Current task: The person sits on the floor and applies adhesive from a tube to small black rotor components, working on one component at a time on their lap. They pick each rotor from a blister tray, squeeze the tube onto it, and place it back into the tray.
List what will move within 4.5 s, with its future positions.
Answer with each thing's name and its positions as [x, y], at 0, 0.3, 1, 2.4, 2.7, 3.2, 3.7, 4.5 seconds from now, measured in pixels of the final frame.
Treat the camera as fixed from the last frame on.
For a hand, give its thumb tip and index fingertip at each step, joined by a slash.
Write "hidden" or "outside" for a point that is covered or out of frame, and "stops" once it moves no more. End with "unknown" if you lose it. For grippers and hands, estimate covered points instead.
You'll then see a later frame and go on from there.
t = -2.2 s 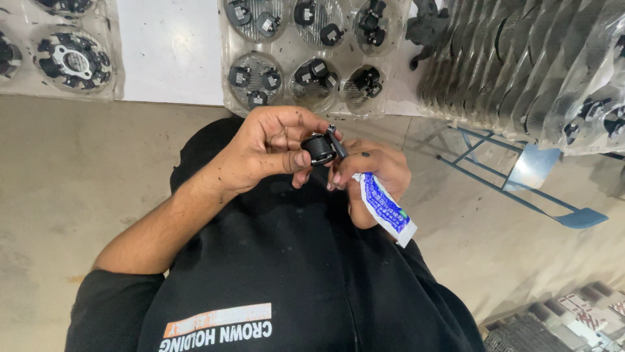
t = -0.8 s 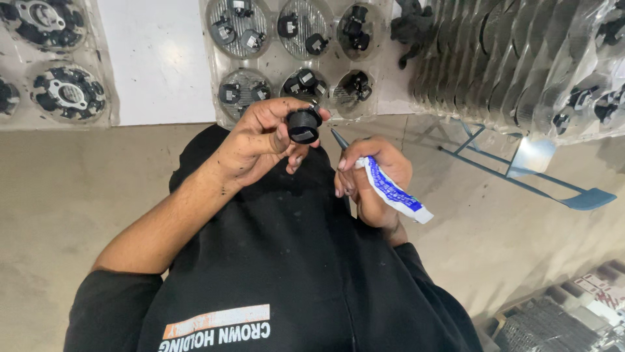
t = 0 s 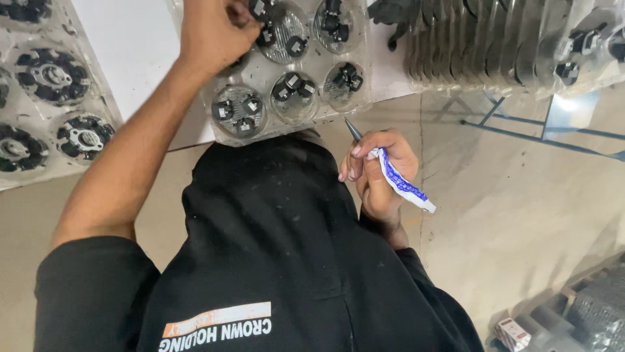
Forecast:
crumpled blue and white adhesive tube: [394, 178] [389, 187] [380, 168] [523, 187] [536, 153] [496, 121] [515, 128] [491, 120]
right hand: [371, 152]/[363, 150] [369, 158]/[363, 156] [371, 147]/[368, 135] [510, 188]/[502, 188] [526, 155]/[522, 153] [498, 128]/[500, 124] [516, 127]/[514, 136] [490, 114]/[487, 115]

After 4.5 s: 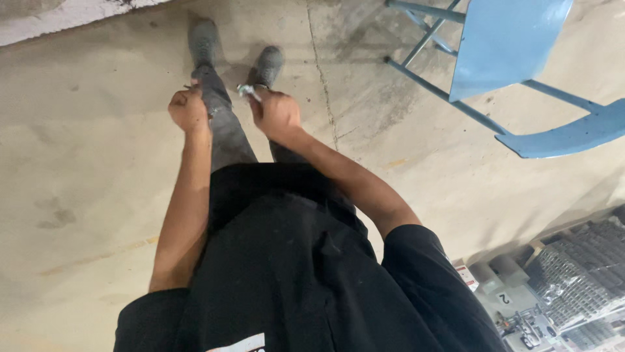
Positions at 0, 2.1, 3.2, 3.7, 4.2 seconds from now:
crumpled blue and white adhesive tube: [250, 92] hidden [258, 129] [206, 144] [156, 139]
left hand: [194, 53]/[195, 77] [262, 68]/[252, 57] [248, 119]/[250, 115] [193, 132]/[195, 130] [139, 128]/[138, 125]

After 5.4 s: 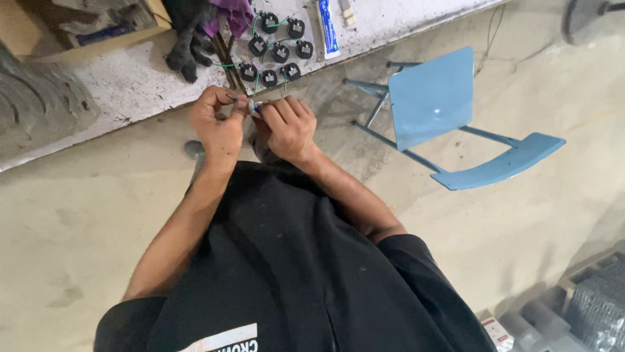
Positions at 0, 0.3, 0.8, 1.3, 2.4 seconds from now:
crumpled blue and white adhesive tube: [255, 108] [259, 100] [252, 97] [257, 97] [250, 95]
left hand: [246, 99]/[233, 104] [254, 94]/[239, 87] [243, 86]/[223, 78] [245, 92]/[246, 87] [237, 81]/[222, 56]
right hand: [258, 117]/[263, 111] [253, 113]/[263, 104] [255, 104]/[262, 98] [251, 110]/[264, 101] [244, 90]/[253, 95]

